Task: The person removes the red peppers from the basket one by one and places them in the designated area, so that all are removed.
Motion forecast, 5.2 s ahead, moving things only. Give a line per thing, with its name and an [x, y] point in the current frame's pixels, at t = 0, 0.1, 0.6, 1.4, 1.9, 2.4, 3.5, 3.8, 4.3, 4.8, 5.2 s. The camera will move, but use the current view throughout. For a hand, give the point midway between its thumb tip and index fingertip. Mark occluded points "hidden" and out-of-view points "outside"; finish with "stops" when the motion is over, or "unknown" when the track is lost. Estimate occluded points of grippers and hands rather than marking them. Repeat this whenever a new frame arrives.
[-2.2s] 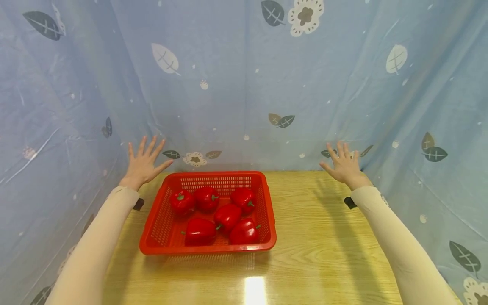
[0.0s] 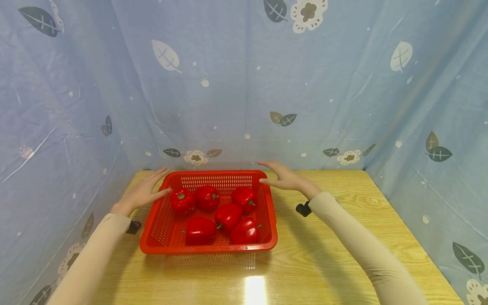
red bell pepper: [243, 198] [243, 198] [243, 198] [243, 198] [243, 198] [243, 198] [243, 196] [243, 195] [243, 192] [246, 188] [250, 184]
right hand: [260, 173] [258, 174] [251, 182] [245, 186] [240, 190] [239, 192] [241, 196] [241, 194] [241, 191] [245, 185] [249, 181]

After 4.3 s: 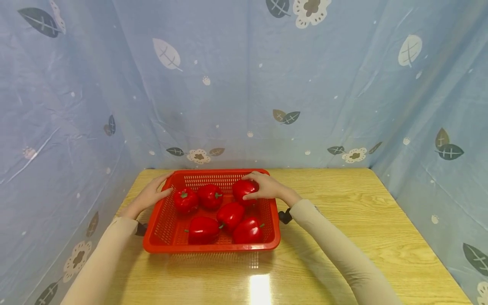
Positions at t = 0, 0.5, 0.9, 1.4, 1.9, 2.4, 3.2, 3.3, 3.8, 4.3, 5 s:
red bell pepper: [246, 191] [248, 187] [252, 183] [256, 179] [263, 175] [271, 175] [284, 177] [286, 177] [295, 180] [304, 183] [316, 187]
right hand: [243, 190] [248, 184] [252, 180] [257, 176] [264, 172] [273, 171] [287, 174] [289, 174] [298, 177] [306, 180] [320, 184]

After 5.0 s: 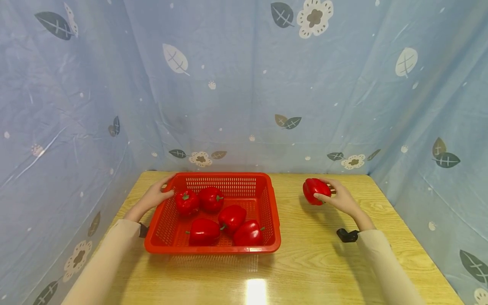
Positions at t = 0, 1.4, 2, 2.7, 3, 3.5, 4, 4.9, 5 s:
red bell pepper: [316, 191] [341, 196] stops
right hand: [320, 188] [344, 191] [347, 192] [345, 191] [345, 191] [345, 189] [342, 185] [316, 180] [314, 179]

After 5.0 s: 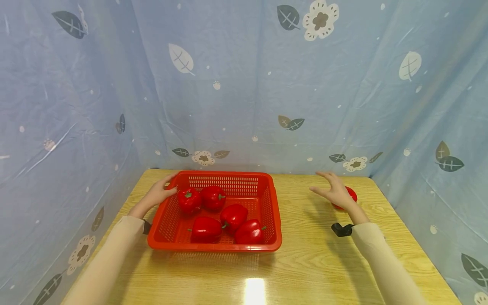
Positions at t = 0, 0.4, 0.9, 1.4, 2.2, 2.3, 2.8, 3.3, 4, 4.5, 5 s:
right hand: [316, 180] [307, 179] [299, 179] [292, 181] [281, 187] [280, 188] [271, 194] [264, 201] [254, 211] [249, 219] [247, 226]

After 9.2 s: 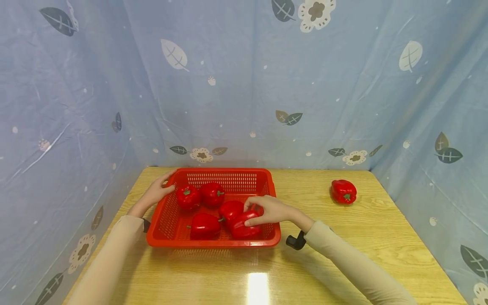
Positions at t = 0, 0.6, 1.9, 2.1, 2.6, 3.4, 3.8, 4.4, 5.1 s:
red bell pepper: [246, 225] [245, 222] [260, 206] [261, 204] [267, 202] [282, 197] [290, 196] [297, 194] [304, 190]
right hand: [247, 220] [246, 218] [263, 201] [265, 199] [270, 197] [287, 191] [295, 190] [303, 188] [311, 184]

